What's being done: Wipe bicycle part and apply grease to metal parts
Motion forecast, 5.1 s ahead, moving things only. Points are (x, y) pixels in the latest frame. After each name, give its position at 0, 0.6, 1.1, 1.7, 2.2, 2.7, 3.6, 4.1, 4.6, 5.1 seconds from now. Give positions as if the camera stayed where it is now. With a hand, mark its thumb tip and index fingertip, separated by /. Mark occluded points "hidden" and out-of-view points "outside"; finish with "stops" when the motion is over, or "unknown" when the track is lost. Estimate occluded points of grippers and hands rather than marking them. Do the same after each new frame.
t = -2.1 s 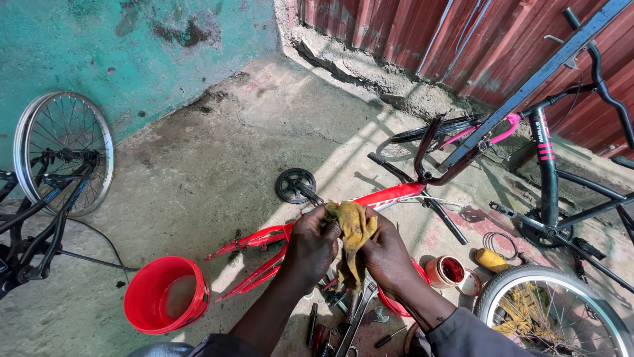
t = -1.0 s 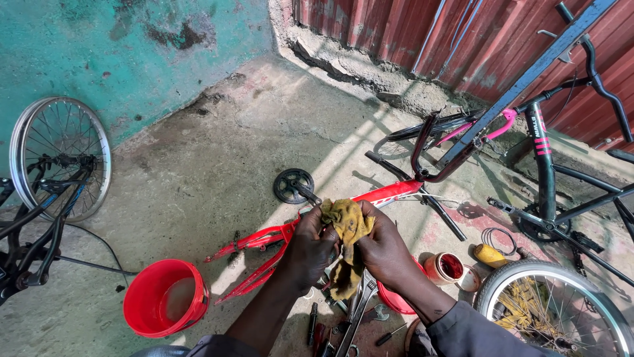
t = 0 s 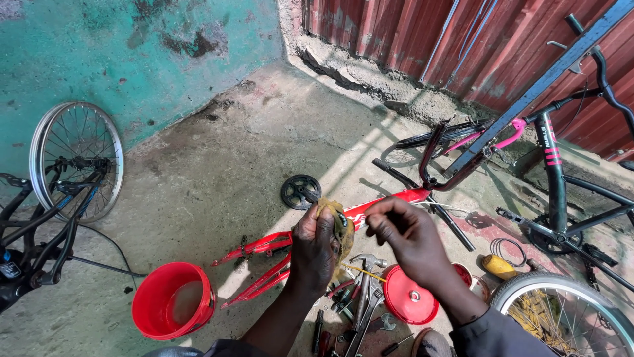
yellow cleaning rag: (338, 230) (348, 244) (343, 222) (342, 217) (344, 213) (342, 211) (358, 244) (358, 266) (362, 237) (362, 265)
metal ball bearing ring: (342, 221) (359, 222) (364, 223) (359, 222) (358, 224) (357, 225) (342, 230) (334, 233) (338, 228) (342, 229)
left hand: (326, 209)/(341, 215) (333, 209)/(338, 241) (338, 215)/(340, 236) (346, 217)/(354, 217) (340, 216)/(353, 219) (338, 217)/(351, 221) (358, 234)/(360, 245) (345, 227)/(349, 236) (341, 219)/(357, 233) (341, 229)/(350, 217)
right hand: (370, 218)/(366, 219) (362, 223)/(362, 232) (371, 226)/(370, 228) (370, 231)/(368, 226) (367, 234)/(367, 227) (365, 233)/(363, 229) (366, 223)/(350, 210) (364, 227)/(356, 229) (386, 210)/(359, 220) (357, 233)/(352, 224)

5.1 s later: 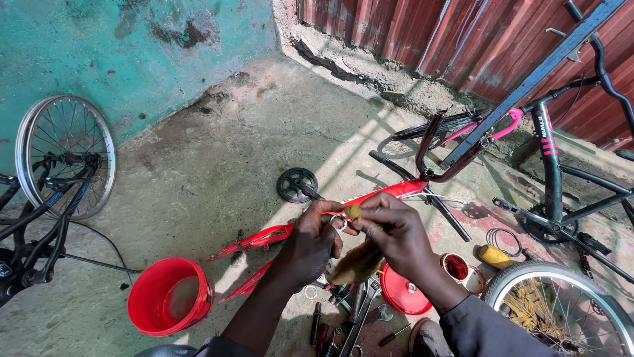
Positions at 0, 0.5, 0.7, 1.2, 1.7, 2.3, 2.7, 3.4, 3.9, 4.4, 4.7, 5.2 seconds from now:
yellow cleaning rag: (359, 258) (369, 268) (351, 269) (364, 247) (346, 253) (365, 277) (363, 250) (364, 249) (342, 254) (358, 253) (353, 255) (323, 252)
metal ball bearing ring: (338, 222) (347, 213) (347, 215) (329, 208) (332, 206) hidden hidden hidden hidden hidden hidden hidden
metal ball bearing ring: hidden hidden hidden (325, 230) (330, 230) (364, 218) (350, 215) (336, 209) (331, 208) (333, 208) (333, 209) (316, 199)
left hand: (337, 221)/(346, 210) (346, 218)/(351, 198) (346, 219)/(357, 208) (323, 204)/(335, 197) (323, 206)/(340, 195) (347, 215)/(346, 219) (348, 214)/(345, 219) (336, 209)/(340, 217) (334, 207)/(334, 217) (337, 207)/(337, 216) (335, 209)/(335, 214) (317, 197)/(318, 206)
right hand: (353, 225)/(348, 217) (354, 224)/(349, 215) (355, 226)/(346, 220) (353, 229)/(351, 217) (335, 244)/(334, 230) (369, 203)/(367, 225) (366, 209)/(366, 228) (372, 203)/(366, 215) (353, 250)/(354, 251) (352, 235)/(350, 222) (342, 244)/(334, 237) (340, 269)/(335, 266)

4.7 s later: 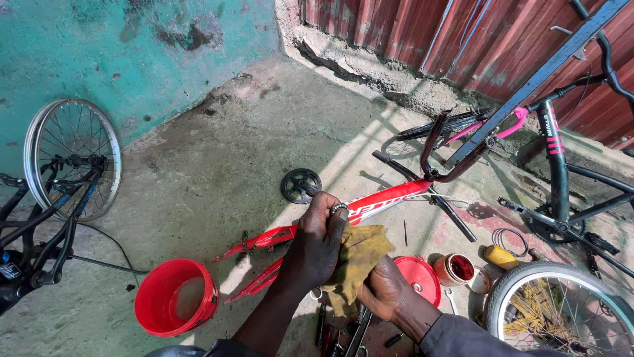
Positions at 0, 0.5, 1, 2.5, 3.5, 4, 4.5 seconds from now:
yellow cleaning rag: (359, 256) (330, 252) (332, 261) (369, 228) (372, 222) (367, 228) (363, 233)
metal ball bearing ring: (339, 209) (321, 199) (338, 205) hidden (362, 220) (352, 218) (357, 223)
left hand: (341, 209)/(341, 214) (322, 198)/(323, 207) (339, 205)/(338, 209) (353, 211)/(351, 231) (362, 223)/(356, 238) (346, 214)/(345, 228) (346, 218)/(350, 229)
right hand: (347, 244)/(340, 238) (347, 269)/(341, 266) (346, 242)/(343, 247) (348, 228)/(364, 227) (369, 209)/(369, 227) (361, 223)/(361, 226) (360, 215)/(358, 227)

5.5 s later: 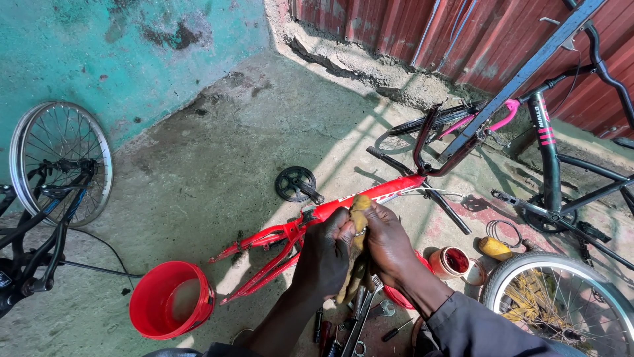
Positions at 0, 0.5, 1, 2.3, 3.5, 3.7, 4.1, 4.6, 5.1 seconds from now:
yellow cleaning rag: (358, 228) (348, 215) (385, 218) (359, 227) (355, 232) (373, 200) (351, 211) (362, 204) (356, 233)
metal ball bearing ring: (357, 231) (316, 200) (328, 203) (340, 210) (347, 205) hidden hidden hidden (353, 195)
left hand: (350, 223)/(347, 235) (306, 196)/(317, 205) (321, 201)/(334, 209) (342, 214)/(339, 220) (344, 215)/(345, 207) (369, 245)/(354, 215) (369, 256)/(364, 226) (368, 263)/(367, 236) (333, 207)/(336, 209)
right hand: (359, 202)/(348, 214) (364, 209)/(341, 212) (377, 205)/(372, 190) (354, 215)/(355, 225) (352, 209)/(351, 219) (366, 199)/(358, 209) (351, 221)/(348, 214) (360, 211)/(355, 207) (355, 206)/(352, 199)

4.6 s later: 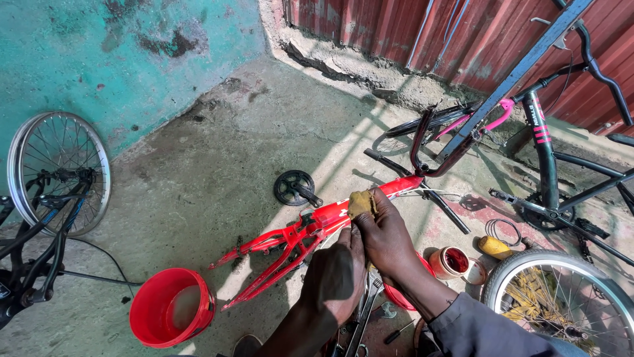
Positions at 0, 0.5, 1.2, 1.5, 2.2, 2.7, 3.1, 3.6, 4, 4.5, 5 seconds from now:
yellow cleaning rag: (361, 205) (355, 235) (343, 239) (350, 238) (348, 239) (365, 241) (362, 238) (367, 228) (377, 234) (370, 233) (361, 243)
metal ball bearing ring: hidden (309, 228) (309, 229) (309, 230) (311, 235) (313, 240) (322, 244) (338, 256) (327, 246) (323, 244) (323, 241)
metal ball bearing ring: hidden (352, 197) (341, 206) (337, 211) (342, 218) (348, 225) (343, 227) (367, 239) (352, 228) (347, 224) (348, 220)
left hand: (367, 264)/(366, 237) (331, 210)/(335, 211) (330, 242)/(333, 213) (331, 210)/(336, 210) (332, 219)/(336, 218) (344, 221)/(348, 218) (345, 227)/(349, 224) (364, 238)/(367, 235) (353, 228)/(354, 227) (345, 225)/(343, 223) (345, 221)/(345, 228)
right hand: (359, 213)/(354, 209) (354, 208)/(351, 201) (341, 225)/(342, 224) (344, 218)/(351, 220) (346, 217)/(352, 223) (371, 223)/(358, 220) (357, 224)/(363, 226) (366, 205)/(356, 219) (382, 205)/(373, 214) (355, 224)/(355, 216) (356, 216)/(359, 227)

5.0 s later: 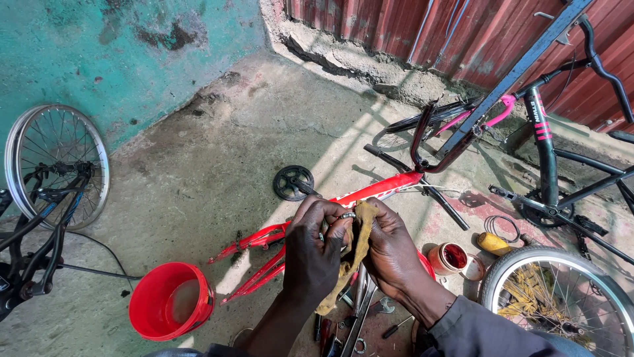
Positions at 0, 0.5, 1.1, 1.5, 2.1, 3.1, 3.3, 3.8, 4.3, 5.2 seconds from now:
yellow cleaning rag: (361, 238) (364, 229) (365, 229) (363, 228) (362, 240) (371, 258) (363, 263) stops
left hand: (344, 216)/(344, 223) (353, 223)/(356, 192) (355, 226)/(354, 211) (339, 212)/(353, 233) (330, 207)/(352, 213) (343, 215)/(355, 200) (333, 209)/(350, 213) (348, 217)/(344, 216) (348, 222)/(342, 221) (343, 222)/(334, 234)
right hand: (355, 211)/(359, 222) (358, 213)/(359, 206) (356, 211)/(370, 215) (356, 214)/(358, 213) (361, 211)/(351, 204) (354, 216)/(356, 214) (356, 210)/(356, 199) (353, 212)/(350, 215) (354, 210)/(358, 195) (351, 216)/(357, 223)

